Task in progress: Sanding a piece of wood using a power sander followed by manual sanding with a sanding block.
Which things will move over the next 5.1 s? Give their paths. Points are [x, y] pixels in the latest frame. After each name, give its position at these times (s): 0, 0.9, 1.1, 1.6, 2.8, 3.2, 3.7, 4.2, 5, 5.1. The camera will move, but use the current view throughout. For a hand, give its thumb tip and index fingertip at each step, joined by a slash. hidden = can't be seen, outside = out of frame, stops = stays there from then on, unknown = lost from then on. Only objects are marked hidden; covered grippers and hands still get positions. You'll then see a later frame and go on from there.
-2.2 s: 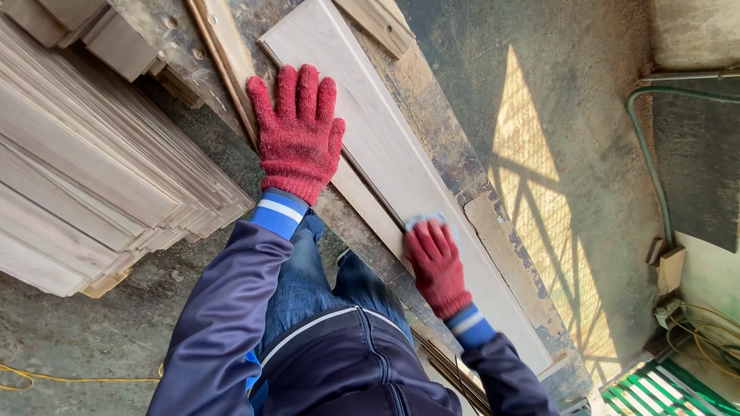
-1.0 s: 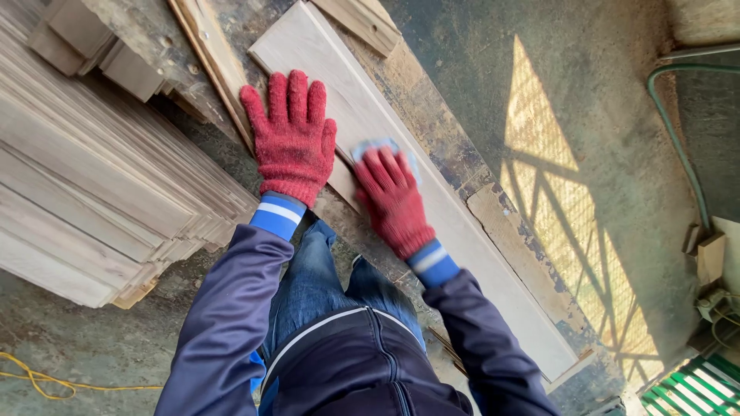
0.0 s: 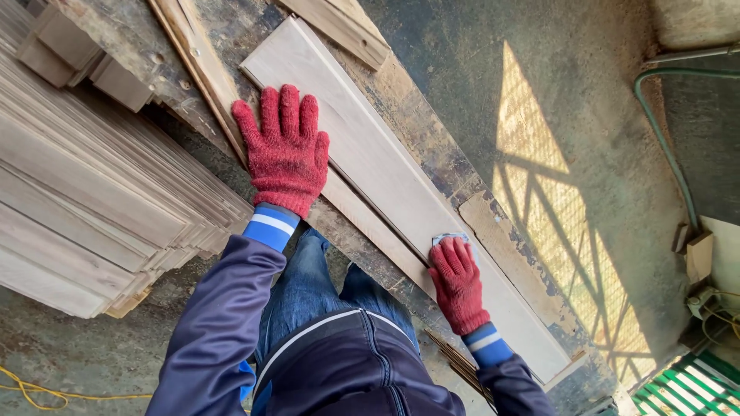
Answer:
light blue sanding pad: [450, 245] [389, 138] [407, 198] [362, 153] [428, 243] [472, 289] [450, 264] [445, 215] [443, 198] [461, 239]
left hand: [324, 135]/[310, 99] [324, 136]/[309, 101] [324, 134]/[309, 100] [326, 128]/[309, 88] [381, 202]/[363, 179] [381, 205]/[363, 181] [380, 202]/[362, 178] [382, 201]/[368, 184] stops
right hand: [425, 268]/[430, 248] [355, 168]/[359, 139] [383, 228]/[382, 205] [340, 192]/[335, 160] [404, 273]/[404, 248] [453, 312]/[455, 292] [428, 292]/[430, 268] [418, 242]/[420, 218] [418, 226]/[421, 210] [441, 270]/[440, 248]

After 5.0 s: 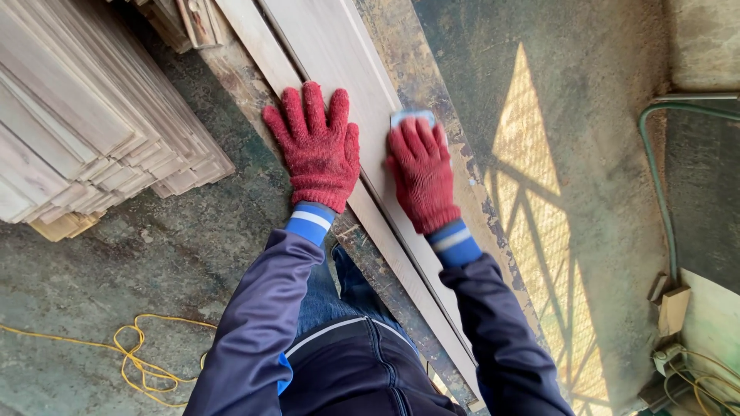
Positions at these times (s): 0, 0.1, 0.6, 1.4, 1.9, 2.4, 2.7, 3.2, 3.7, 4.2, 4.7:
light blue sanding pad: [416, 126] [428, 175] [381, 79] [448, 231] [441, 241] [405, 182] [447, 276] [430, 194] [498, 366] [459, 232] [474, 308]
left hand: [354, 124]/[341, 92] [353, 122]/[340, 91] [348, 120]/[339, 92] [349, 114]/[334, 79] [351, 113]/[336, 75] [357, 114]/[342, 79] [354, 113]/[343, 78] [351, 112]/[331, 79] [416, 201]/[402, 170] [416, 207]/[402, 179] [414, 209]/[407, 187]
right hand: [385, 156]/[390, 135] [399, 206]/[404, 185] [346, 106]/[348, 81] [419, 249]/[426, 229] [415, 264]/[422, 241] [370, 202]/[375, 179] [418, 291]/[426, 274] [394, 215]/[405, 188] [472, 378]/[479, 360] [425, 250]/[434, 226] [446, 326]/[453, 304]

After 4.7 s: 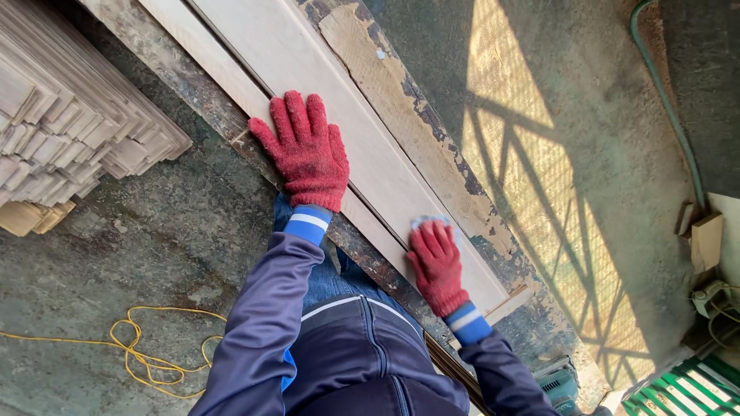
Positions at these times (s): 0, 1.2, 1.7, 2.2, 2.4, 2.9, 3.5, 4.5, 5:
light blue sanding pad: [432, 229] [463, 274] [402, 187] [475, 281] [430, 202] [482, 291] [489, 293] [490, 274] [447, 221]
left hand: [332, 124]/[312, 97] [357, 151]/[329, 101] [348, 160]/[320, 102] [350, 162]/[319, 103] [350, 161]/[321, 102] [340, 159]/[316, 101] [371, 168]/[343, 111] [414, 168]/[435, 141] [428, 175]/[444, 139]
right hand: [404, 253]/[409, 229] [435, 294]/[437, 273] [370, 206]/[379, 181] [444, 287]/[452, 269] [396, 215]/[408, 193] [459, 313]/[466, 292] [463, 304]/[474, 287] [468, 268]/[483, 261] [426, 220]/[446, 207]

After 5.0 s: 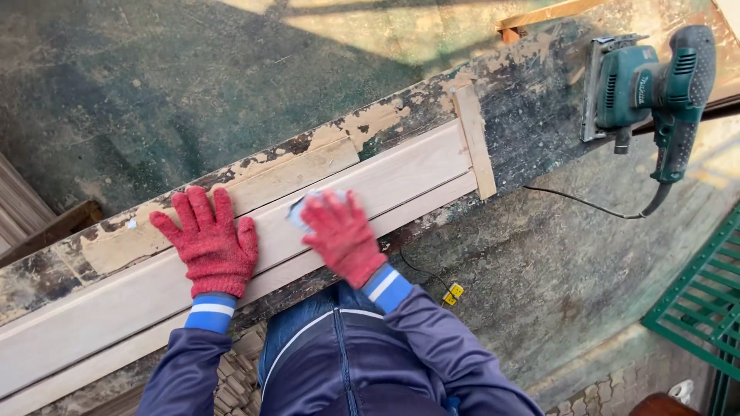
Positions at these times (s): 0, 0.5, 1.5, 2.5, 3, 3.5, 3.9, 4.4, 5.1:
light blue sanding pad: [314, 210] [297, 222] [342, 218] [382, 202] [380, 200] [319, 226] [385, 164] [455, 137] [442, 196]
left hand: [249, 220]/[220, 188] [243, 221]/[213, 191] [242, 219]/[211, 186] [239, 218]/[208, 187] [235, 216]/[203, 185] [238, 216]/[206, 183] [240, 212]/[208, 178] [232, 212]/[198, 182] [254, 234]/[214, 221]
right hand: [297, 238]/[298, 206] [282, 250]/[280, 223] [317, 243]/[322, 224] [368, 216]/[367, 203] [368, 211]/[365, 191] [311, 243]/[309, 226] [359, 182]/[367, 163] [435, 151]/[444, 133] [430, 227]/[420, 208]

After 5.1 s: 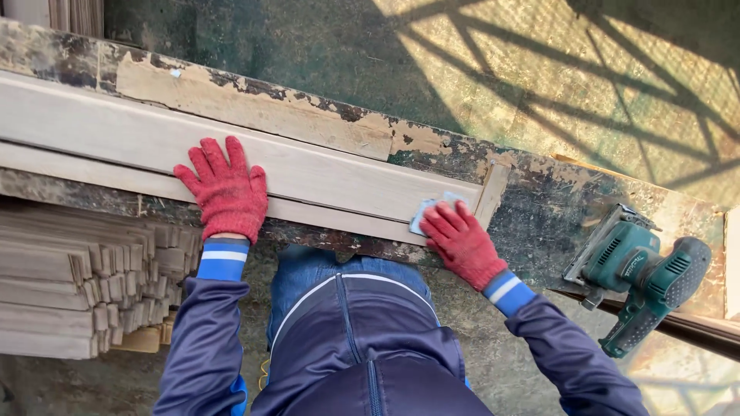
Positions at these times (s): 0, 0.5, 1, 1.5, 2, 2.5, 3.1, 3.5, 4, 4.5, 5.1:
light blue sanding pad: [438, 214] [381, 196] [311, 173] [344, 183] [407, 205] [421, 195] [412, 179] [385, 161] [455, 181] [461, 196] [435, 178]
left hand: [260, 168]/[230, 140] [264, 169]/[232, 140] [266, 168]/[235, 140] [266, 169]/[236, 144] [268, 168]/[238, 144] [264, 169]/[230, 144] [260, 169]/[222, 140] [263, 164]/[222, 133] [299, 179]/[256, 121] [333, 179]/[309, 113] [312, 174]/[257, 118]
right hand: [416, 236]/[415, 216] [370, 224]/[366, 205] [307, 209]/[300, 188] [331, 219]/[329, 197] [382, 239]/[384, 215] [399, 223]/[403, 203] [387, 202]/[394, 182] [352, 184]/[368, 162] [421, 180]/[441, 169] [426, 202]/[437, 189] [406, 191]/[411, 178]

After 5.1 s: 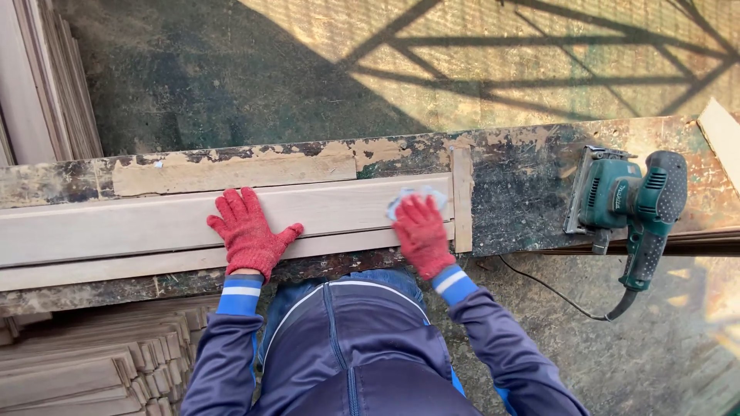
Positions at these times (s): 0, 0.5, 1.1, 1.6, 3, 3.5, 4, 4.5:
light blue sanding pad: [416, 202] [428, 191] [389, 189] [414, 195] [397, 187] [411, 186] [392, 188] [370, 208]
left hand: [300, 226]/[245, 190] [298, 229]/[242, 190] [298, 230]/[242, 191] [298, 228]/[242, 191] [296, 231]/[245, 210] stops
right hand: [392, 221]/[395, 208] [399, 208]/[405, 195] [368, 207]/[373, 192] [389, 212]/[393, 198] [393, 214]/[386, 199] [405, 211]/[400, 196] [386, 216]/[381, 200] [363, 238]/[359, 222]

